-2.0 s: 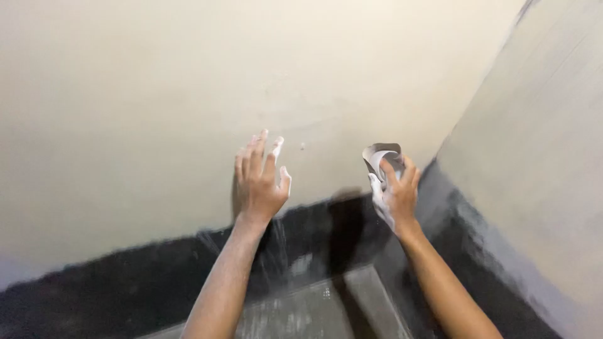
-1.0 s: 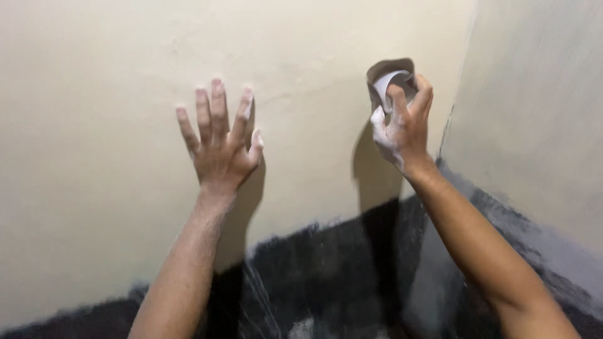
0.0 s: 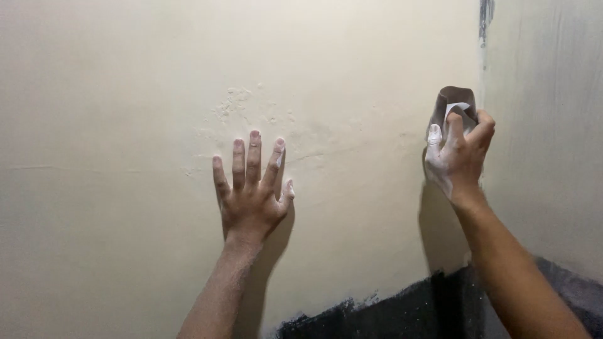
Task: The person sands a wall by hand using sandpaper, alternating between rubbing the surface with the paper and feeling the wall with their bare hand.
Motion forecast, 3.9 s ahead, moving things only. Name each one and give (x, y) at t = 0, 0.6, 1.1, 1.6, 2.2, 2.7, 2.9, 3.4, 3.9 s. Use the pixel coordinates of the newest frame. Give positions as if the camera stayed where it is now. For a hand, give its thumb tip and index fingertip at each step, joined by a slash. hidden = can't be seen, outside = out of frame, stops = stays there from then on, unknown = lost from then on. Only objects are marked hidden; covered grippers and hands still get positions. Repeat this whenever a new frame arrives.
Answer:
curled sheet of sandpaper: (455, 110) (480, 129) (433, 142) (389, 180) (411, 192) (443, 171) (397, 202) (432, 171) (352, 188)
left hand: (287, 180)/(278, 143) (279, 183)/(271, 147) (278, 197)/(271, 161) (271, 214)/(262, 180) (278, 262)/(261, 225) (282, 263)/(263, 230) (285, 280)/(264, 249) (287, 251)/(275, 225) (269, 216)/(258, 192)
right hand: (438, 131)/(451, 124) (454, 144)/(462, 147) (418, 162)/(428, 157) (373, 194)/(385, 190) (397, 207)/(409, 209) (422, 199)/(431, 200) (388, 220)/(396, 220) (424, 195)/(424, 176) (348, 201)/(355, 202)

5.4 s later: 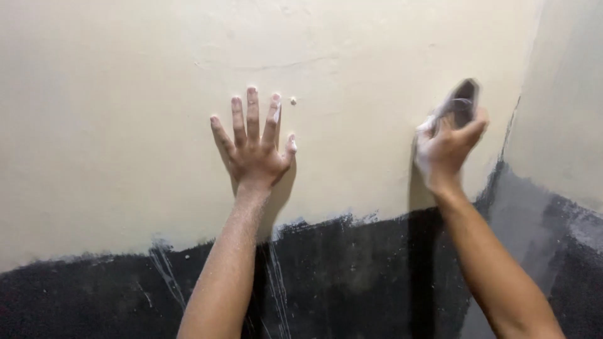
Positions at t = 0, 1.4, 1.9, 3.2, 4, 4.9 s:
curled sheet of sandpaper: (458, 105) (451, 140) (401, 186) (508, 124) (372, 150) (483, 145)
left hand: (285, 135)/(273, 99) (292, 162)/(283, 133) (389, 193)/(413, 196) (330, 174)/(320, 135) (328, 168)/(320, 133) (320, 176)/(315, 141)
right hand: (428, 128)/(438, 118) (432, 162)/(449, 139) (400, 216)/(408, 186) (481, 133)/(509, 121) (359, 165)/(373, 160) (458, 162)/(472, 158)

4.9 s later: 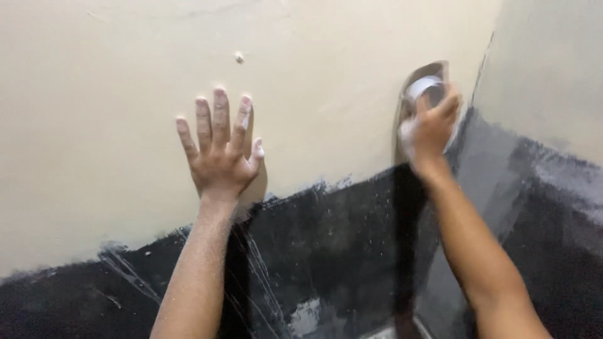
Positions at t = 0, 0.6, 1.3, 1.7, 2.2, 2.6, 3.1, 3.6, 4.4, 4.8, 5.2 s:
curled sheet of sandpaper: (426, 88) (389, 91) (383, 110) (423, 77) (409, 57) (428, 58) (449, 46) (405, 49) (477, 27) (318, 60) (479, 23)
left hand: (257, 137)/(244, 99) (243, 131)/(233, 95) (256, 163)/(242, 133) (248, 145)/(238, 120) (266, 115)/(237, 86) (244, 117)/(226, 86) (244, 110)/(231, 78) (239, 103)/(222, 67) (239, 97)/(223, 60) stops
right hand: (403, 108)/(415, 103) (373, 109)/(384, 111) (363, 125)/(382, 126) (400, 97)/(416, 87) (393, 78)/(409, 71) (406, 81)/(426, 65) (427, 56)/(449, 42) (392, 71)/(403, 56) (441, 42)/(475, 22) (325, 68)/(336, 66) (458, 46)/(476, 29)

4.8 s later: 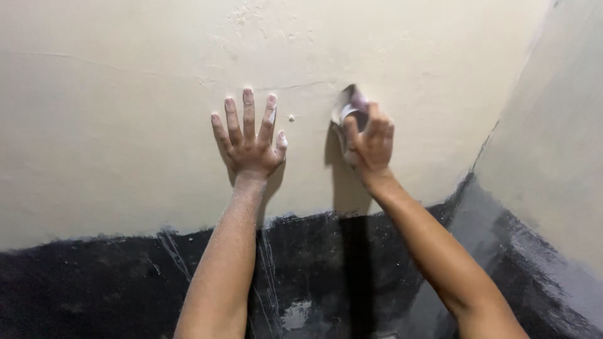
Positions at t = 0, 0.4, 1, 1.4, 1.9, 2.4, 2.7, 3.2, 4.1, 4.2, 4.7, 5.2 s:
curled sheet of sandpaper: (351, 107) (501, 96) (446, 100) (367, 107) (456, 105) (481, 120) (373, 127) (487, 116) (407, 133) (343, 147) (477, 141) (403, 140)
left hand: (275, 129)/(270, 98) (275, 130)/(273, 100) (277, 130)/(271, 100) (275, 128)/(268, 100) (273, 131)/(268, 99) (272, 129)/(266, 98) (276, 128)/(266, 99) (273, 127)/(266, 97) (276, 128)/(266, 101) (277, 129)/(266, 102) (276, 128)/(265, 101) (273, 131)/(261, 106)
right hand: (356, 115)/(366, 115) (479, 112)/(498, 100) (429, 107)/(446, 108) (351, 120)/(363, 122) (436, 116)/(459, 106) (456, 125)/(482, 120) (352, 142)/(371, 135) (467, 122)/(490, 116) (384, 142)/(405, 137) (328, 163)/(339, 162) (462, 142)/(471, 139) (381, 155)/(403, 144)

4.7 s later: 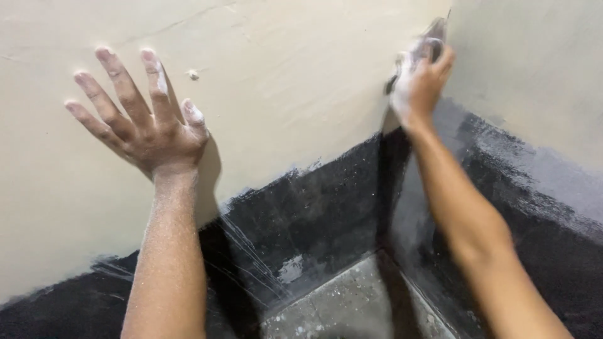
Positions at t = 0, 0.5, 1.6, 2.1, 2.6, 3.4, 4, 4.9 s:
curled sheet of sandpaper: (427, 45) (344, 66) (410, 42) (405, 22) outside outside (375, 66) (331, 166)
left hand: (172, 91)/(144, 56) (171, 96)/(141, 64) (194, 97)/(160, 51) (203, 106)/(162, 62) (176, 34)/outside outside (267, 120)/(245, 80) (333, 190)/(316, 171)
right hand: (411, 51)/(420, 44) (323, 91)/(344, 71) (377, 64)/(413, 47) (384, 50)/(403, 29) outside outside (379, 88)/(383, 67) (327, 195)/(332, 157)

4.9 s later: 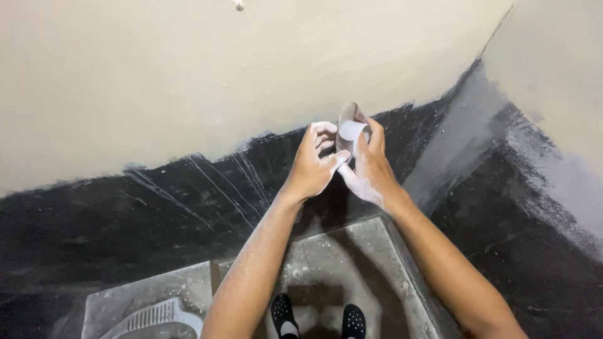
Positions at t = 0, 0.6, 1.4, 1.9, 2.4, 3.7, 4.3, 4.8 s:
curled sheet of sandpaper: (351, 130) (348, 118) outside outside (409, 92) (361, 192) (355, 185) (472, 30)
left hand: (346, 155)/(334, 132) (359, 150)/(335, 118) (208, 0)/outside outside (362, 133)/(358, 101) (340, 193)/(347, 179) (340, 172)/(348, 160) (208, 62)/(183, 18)
right hand: (339, 158)/(354, 121) (343, 141)/(355, 111) outside outside (408, 117)/(423, 89) (356, 228)/(362, 207) (360, 210)/(359, 190) (438, 73)/(464, 32)

